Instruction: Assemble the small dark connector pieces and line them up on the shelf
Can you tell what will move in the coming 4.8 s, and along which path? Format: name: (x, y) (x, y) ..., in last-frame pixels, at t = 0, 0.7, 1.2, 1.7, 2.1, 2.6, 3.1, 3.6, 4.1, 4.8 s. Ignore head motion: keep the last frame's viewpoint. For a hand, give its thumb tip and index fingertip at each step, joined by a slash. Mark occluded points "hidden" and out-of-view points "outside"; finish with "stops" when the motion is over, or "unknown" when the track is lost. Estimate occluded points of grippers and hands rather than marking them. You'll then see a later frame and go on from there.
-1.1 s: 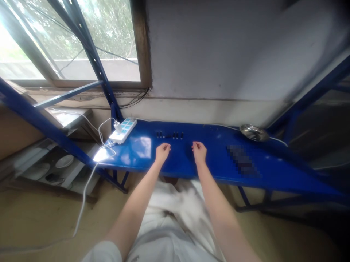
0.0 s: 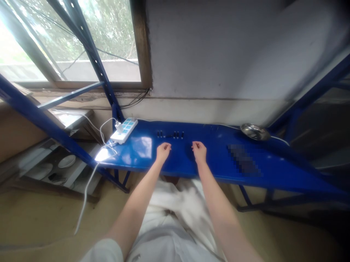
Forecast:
small dark connector piece: (183, 135) (183, 135) (182, 136) (175, 133) stops
left hand: (170, 145)/(171, 147) (169, 145)/(171, 147) (170, 145)/(171, 147) (173, 137)/(171, 131) (170, 135)/(170, 132) (172, 136)/(172, 134) (172, 129)/(170, 138) (175, 131)/(174, 134) (175, 134)/(174, 131) (172, 129)/(171, 132)
right hand: (193, 142)/(192, 143) (184, 140)/(185, 136) (181, 137)/(181, 138) (178, 136)/(174, 134) (180, 132)/(177, 130) (181, 128)/(181, 138) (181, 128)/(182, 138) (186, 126)/(182, 133) (180, 129)/(182, 138) (178, 133)/(179, 135)

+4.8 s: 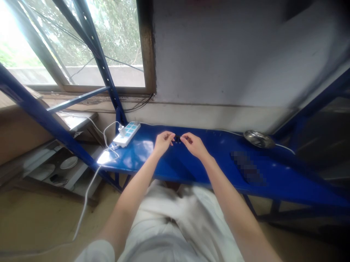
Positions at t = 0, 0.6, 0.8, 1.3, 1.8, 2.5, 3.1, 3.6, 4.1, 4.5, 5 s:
small dark connector piece: (178, 138) (183, 131) (176, 135) (177, 133) (182, 138) (190, 135) stops
left hand: (175, 134)/(174, 137) (173, 134)/(170, 139) (177, 135)/(174, 139) (177, 135)/(176, 138) (174, 140)/(175, 141) (172, 148)/(173, 151) (171, 148)/(173, 152) (171, 148)/(173, 152) (171, 148)/(173, 152) (176, 143)/(173, 135) (176, 142)/(177, 141)
right hand: (182, 139)/(181, 141) (186, 135)/(186, 136) (179, 136)/(180, 138) (177, 138)/(178, 141) (183, 139)/(184, 139) (191, 136)/(191, 136) (193, 139)/(192, 138) (180, 143)/(182, 141) (181, 142)/(181, 142) (185, 145)/(182, 143) (189, 138)/(183, 143)

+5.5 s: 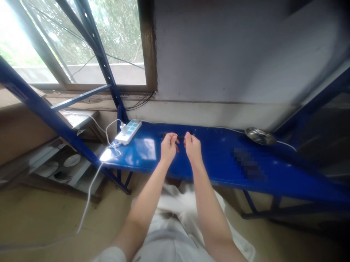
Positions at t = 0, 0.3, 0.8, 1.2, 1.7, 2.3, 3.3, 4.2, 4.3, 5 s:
small dark connector piece: (181, 138) (181, 137) (181, 135) (179, 135) (179, 134) (195, 135) stops
left hand: (175, 136)/(177, 137) (175, 134)/(177, 139) (170, 129)/(170, 138) (177, 138)/(175, 137) (177, 135)/(179, 135) (171, 144)/(173, 143) (170, 146)/(171, 147) (169, 147)/(171, 147) (169, 147)/(171, 147) (177, 144)/(177, 134)
right hand: (187, 132)/(185, 144) (187, 132)/(185, 143) (194, 131)/(191, 141) (183, 136)/(183, 138) (178, 140)/(177, 140) (193, 138)/(195, 139) (191, 137)/(191, 137) (194, 139)/(193, 138) (194, 139)/(193, 138) (198, 139)/(198, 138)

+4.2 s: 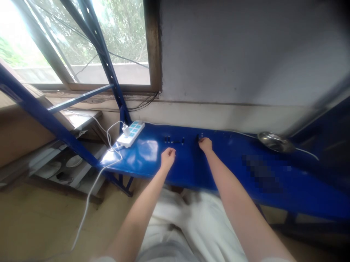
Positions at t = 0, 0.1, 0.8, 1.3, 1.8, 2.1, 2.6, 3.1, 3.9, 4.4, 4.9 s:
small dark connector piece: (183, 140) (183, 140) (183, 140) (184, 141) (187, 141) (186, 140) (184, 143) (186, 147) (198, 143) stops
left hand: (174, 151)/(176, 152) (174, 151)/(176, 152) (183, 149)/(182, 138) (183, 142)/(185, 141) (185, 140)/(184, 146) (182, 136)/(179, 145) (183, 144)/(182, 144) (184, 145)/(185, 143) (178, 151)/(180, 152) stops
right hand: (200, 143)/(200, 142) (200, 143)/(200, 142) (205, 144)/(205, 143) (199, 145)/(197, 142) (192, 137)/(191, 147) (192, 137)/(192, 147) (186, 143)/(186, 145) (184, 148)/(187, 151) (197, 144)/(197, 146) (200, 145)/(200, 145) (199, 145)/(200, 145)

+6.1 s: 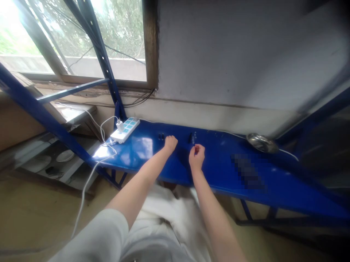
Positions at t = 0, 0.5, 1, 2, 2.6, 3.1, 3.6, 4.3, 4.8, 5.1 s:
small dark connector piece: (173, 140) (179, 138) (176, 140) (173, 136) (193, 142) stops
left hand: (173, 142)/(176, 142) (177, 135)/(174, 135) (174, 138)/(173, 138) (169, 131)/(166, 140) (173, 133)/(171, 135) (190, 146)/(189, 145) (190, 146)/(189, 148) (170, 139)/(166, 129) (165, 139)/(162, 132) (165, 137)/(166, 137)
right hand: (194, 148)/(195, 145) (190, 144)/(190, 144) (181, 134)/(181, 145) (179, 137)/(179, 140) (192, 144)/(193, 145) (194, 146)/(193, 147) (194, 145)/(193, 147) (195, 146)/(197, 143) (200, 145)/(202, 142) (195, 146)/(196, 143)

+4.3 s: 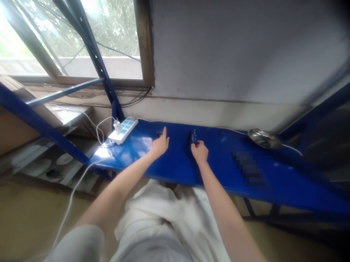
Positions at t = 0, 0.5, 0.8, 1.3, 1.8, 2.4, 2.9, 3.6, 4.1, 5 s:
small dark connector piece: (161, 136) (161, 136) (161, 137) (179, 140) (177, 140) (169, 133) (178, 135) (188, 146) stops
left hand: (169, 138)/(164, 128) (163, 138)/(161, 131) (164, 136)/(165, 136) (177, 139)/(178, 138) (173, 135)/(172, 144) (173, 135)/(172, 133) (186, 135)/(183, 134) (188, 146)/(187, 146) (189, 148)/(187, 148) (159, 135)/(159, 132)

